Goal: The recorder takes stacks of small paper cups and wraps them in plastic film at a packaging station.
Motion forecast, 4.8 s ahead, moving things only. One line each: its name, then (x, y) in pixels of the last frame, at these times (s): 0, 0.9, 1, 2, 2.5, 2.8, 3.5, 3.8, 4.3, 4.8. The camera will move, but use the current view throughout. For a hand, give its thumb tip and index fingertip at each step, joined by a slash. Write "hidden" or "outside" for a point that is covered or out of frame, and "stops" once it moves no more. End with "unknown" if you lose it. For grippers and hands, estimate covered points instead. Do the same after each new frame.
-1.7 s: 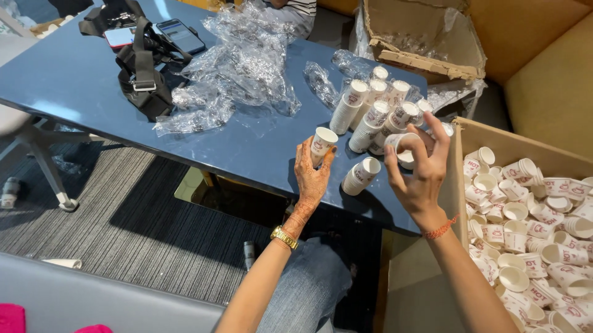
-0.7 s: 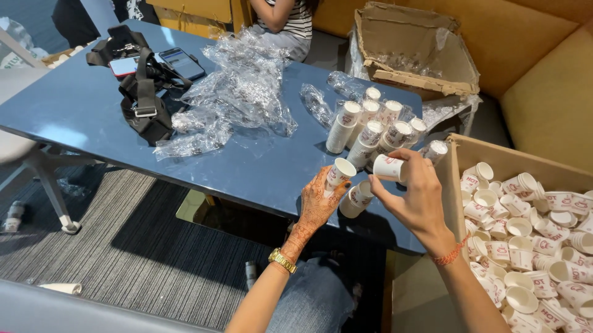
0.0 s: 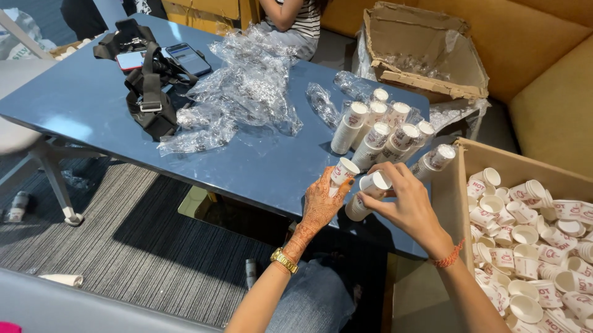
stack of paper cups: (359, 205) (350, 198) (348, 200) (343, 202) (342, 202) (343, 200) (348, 198) (357, 190) (353, 193) (347, 187)
white printed paper cup: (344, 171) (338, 175) (339, 177) (347, 184) (351, 180) (352, 189) (354, 187) hidden hidden hidden
white printed paper cup: (334, 187) (324, 193) (325, 193) (331, 190) (330, 188) (323, 184) (335, 177) (358, 180) (355, 185) (351, 181)
white printed paper cup: (374, 183) (359, 188) (356, 189) hidden hidden hidden hidden hidden hidden hidden
left hand: (352, 183)/(340, 171) (343, 187)/(334, 166) (343, 187)/(334, 167) (354, 195)/(340, 175) (348, 189)/(336, 179) (331, 177)/(325, 169) (343, 172)/(339, 149) (371, 181)/(356, 165) (373, 185)/(353, 174) (362, 196)/(347, 176)
right hand: (360, 195)/(373, 171) (344, 203)/(356, 167) (345, 204)/(351, 167) (344, 202)/(348, 171) (347, 196)/(349, 175) (343, 204)/(342, 193) (346, 204)/(345, 186) (352, 206)/(348, 191) (354, 213)/(359, 201) (353, 222)/(367, 203)

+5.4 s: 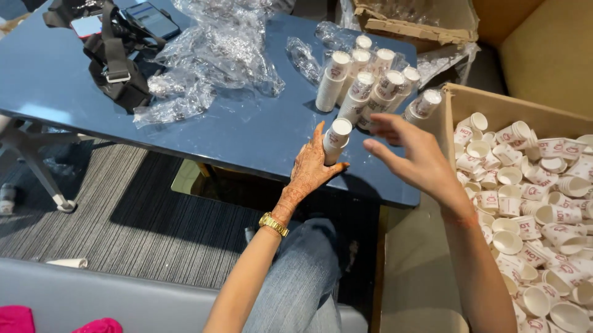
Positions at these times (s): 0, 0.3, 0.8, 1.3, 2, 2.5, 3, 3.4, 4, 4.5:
stack of paper cups: (335, 142) (333, 144) (321, 143) (320, 145) (324, 147) stops
white printed paper cup: hidden hidden hidden hidden hidden hidden (367, 163) (160, 236) stops
white printed paper cup: hidden hidden hidden hidden (478, 115) (431, 119) (377, 124) (333, 134) (324, 139) (311, 122)
white printed paper cup: hidden hidden hidden hidden (507, 102) (451, 107) (390, 114) (344, 123) (343, 131) (366, 121)
left hand: (347, 168)/(322, 120) (344, 160)/(326, 125) (340, 157)/(328, 125) (341, 158)/(330, 131) (343, 161)/(329, 131) (338, 153)/(329, 135) (318, 136)/(323, 134) (298, 132)/(311, 133) (302, 149)/(304, 136) (325, 131)/(301, 105)
right hand: (368, 145)/(373, 118) outside/(592, 199) (499, 126)/(542, 121) (477, 198)/(484, 190) (473, 122)/(493, 138) (494, 154)/(517, 157) (390, 119)/(394, 126) (344, 137)/(347, 135) (357, 129)/(341, 137) (386, 114)/(366, 124)

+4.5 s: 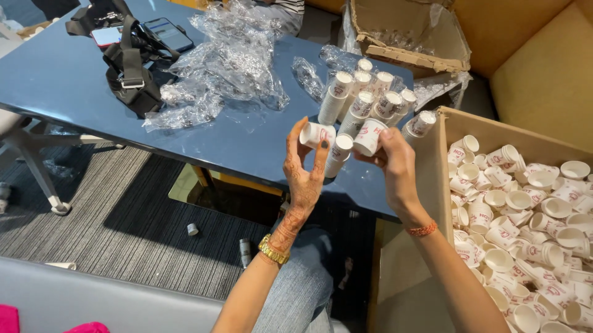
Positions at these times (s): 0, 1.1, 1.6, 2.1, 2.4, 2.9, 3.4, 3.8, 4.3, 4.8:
stack of paper cups: (337, 156) (346, 159) (353, 159) (344, 162) (343, 160) (346, 158) (346, 159) (347, 158) (341, 164) (341, 164)
white printed paper cup: (317, 135) (349, 152) hidden hidden hidden hidden hidden hidden hidden hidden
white printed paper cup: (370, 137) (364, 141) (366, 145) (350, 152) (351, 149) (352, 147) (352, 148) (353, 147) (344, 152) (344, 152)
clear plastic sleeve: (182, 117) (182, 117) (182, 117) (182, 117) (182, 117) (182, 117) (174, 121) (227, 110) (356, 122) (350, 152)
left hand: (330, 144)/(308, 119) (358, 168)/(346, 144) (359, 175)/(350, 147) (345, 178)/(338, 151) (321, 179)/(317, 149) (166, 121)/(136, 126) (147, 134)/(155, 143) (214, 125)/(207, 125) (314, 129)/(315, 128) (351, 133)/(342, 124)
right hand: (389, 132)/(369, 140) (357, 152)/(367, 128) (356, 153)/(370, 140) (344, 163)/(354, 146) (340, 161)/(352, 145) (341, 162)/(349, 144) (342, 162)/(349, 145) (338, 166)/(349, 145) (356, 164)/(362, 139) (382, 133)/(363, 137)

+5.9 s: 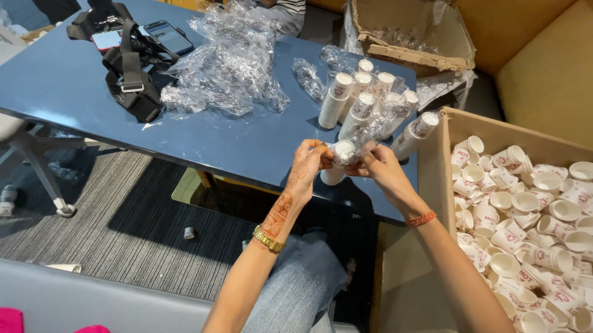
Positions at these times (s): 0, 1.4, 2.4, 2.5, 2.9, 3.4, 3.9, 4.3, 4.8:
stack of paper cups: (337, 165) (349, 161) (323, 148) (318, 152) (329, 169) (328, 164) (326, 167) (313, 161) (306, 154)
white printed paper cup: (344, 152) (351, 150) (318, 125) (312, 128) (325, 150) (321, 146) (322, 147) (310, 141) (298, 138)
clear plastic sleeve: (367, 132) (358, 147) (318, 132) (314, 133) (325, 160) (326, 167) (324, 171) (314, 160) (308, 155)
left hand: (323, 147)/(323, 146) (336, 171)/(330, 145) (321, 146)/(327, 151) (314, 146)/(326, 151) (325, 195)/(326, 191) (336, 216)/(334, 216) (317, 190)/(317, 170) (321, 185)/(320, 148) (314, 179)/(317, 151)
right hand: (361, 147)/(354, 155) (352, 169)/(349, 174) (336, 175)/(340, 152) (326, 190)/(333, 150) (338, 184)/(338, 153) (337, 182)/(347, 159) (332, 180)/(340, 160) (341, 193)/(330, 158) (327, 189)/(322, 164)

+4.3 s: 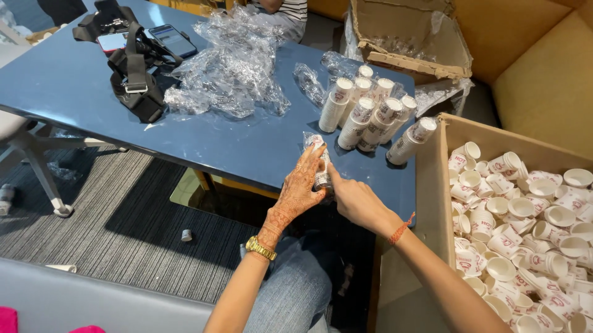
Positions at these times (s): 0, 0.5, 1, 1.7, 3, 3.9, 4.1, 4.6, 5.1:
stack of paper cups: (319, 163) (312, 156) (318, 157) (317, 156) (316, 163) (329, 125) (331, 125) (336, 122) (336, 123)
white printed paper cup: (315, 144) (304, 141) (314, 142) (316, 140) (315, 142) (335, 114) (337, 114) (341, 110) (341, 111)
clear plastic sleeve: (319, 163) (313, 158) (318, 158) (317, 156) (315, 159) (329, 124) (331, 124) (335, 121) (336, 121)
left hand: (324, 188)/(324, 152) (318, 182)/(321, 155) (319, 181)/(322, 157) (317, 177)/(317, 158) (312, 172)/(304, 148) (334, 144)/(319, 118) (334, 146)/(320, 120) (335, 149)/(318, 120) (326, 148)/(319, 128)
right hand: (344, 196)/(334, 162) (331, 191)/(326, 166) (331, 182)/(335, 179) (323, 183)/(332, 175) (327, 189)/(325, 181) (326, 209)/(325, 185) (328, 213)/(326, 185) (326, 212)/(326, 185) (379, 192)/(387, 180)

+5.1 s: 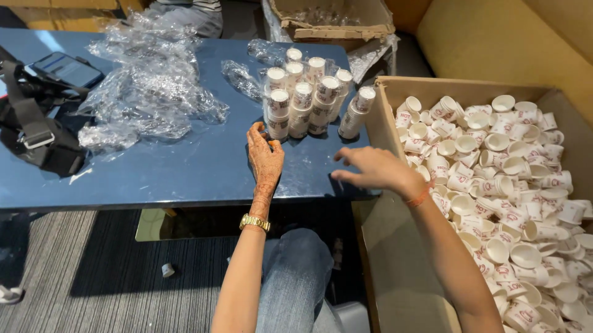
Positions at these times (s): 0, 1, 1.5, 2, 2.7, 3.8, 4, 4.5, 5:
bunch of paper cups: hidden hidden hidden hidden hidden (361, 99) (311, 150) (309, 147) (329, 128)
white printed paper cup: hidden hidden hidden hidden hidden (338, 101) (294, 155) (291, 154) (275, 151)
left hand: (274, 142)/(261, 123) (271, 140)/(260, 126) (272, 141)/(262, 127) (274, 140)/(264, 127) (273, 139)/(264, 128) (272, 141)/(268, 139) (281, 154)/(284, 146) (290, 150)/(295, 148) (290, 153)/(279, 140)
right hand: (335, 175)/(340, 160) (385, 124)/(391, 114) (385, 118)/(385, 117) (396, 95)/(382, 112) (385, 103)/(380, 114) (341, 117)/(353, 98) (301, 180)/(306, 155) (304, 173)/(303, 152) (319, 146)/(325, 135)

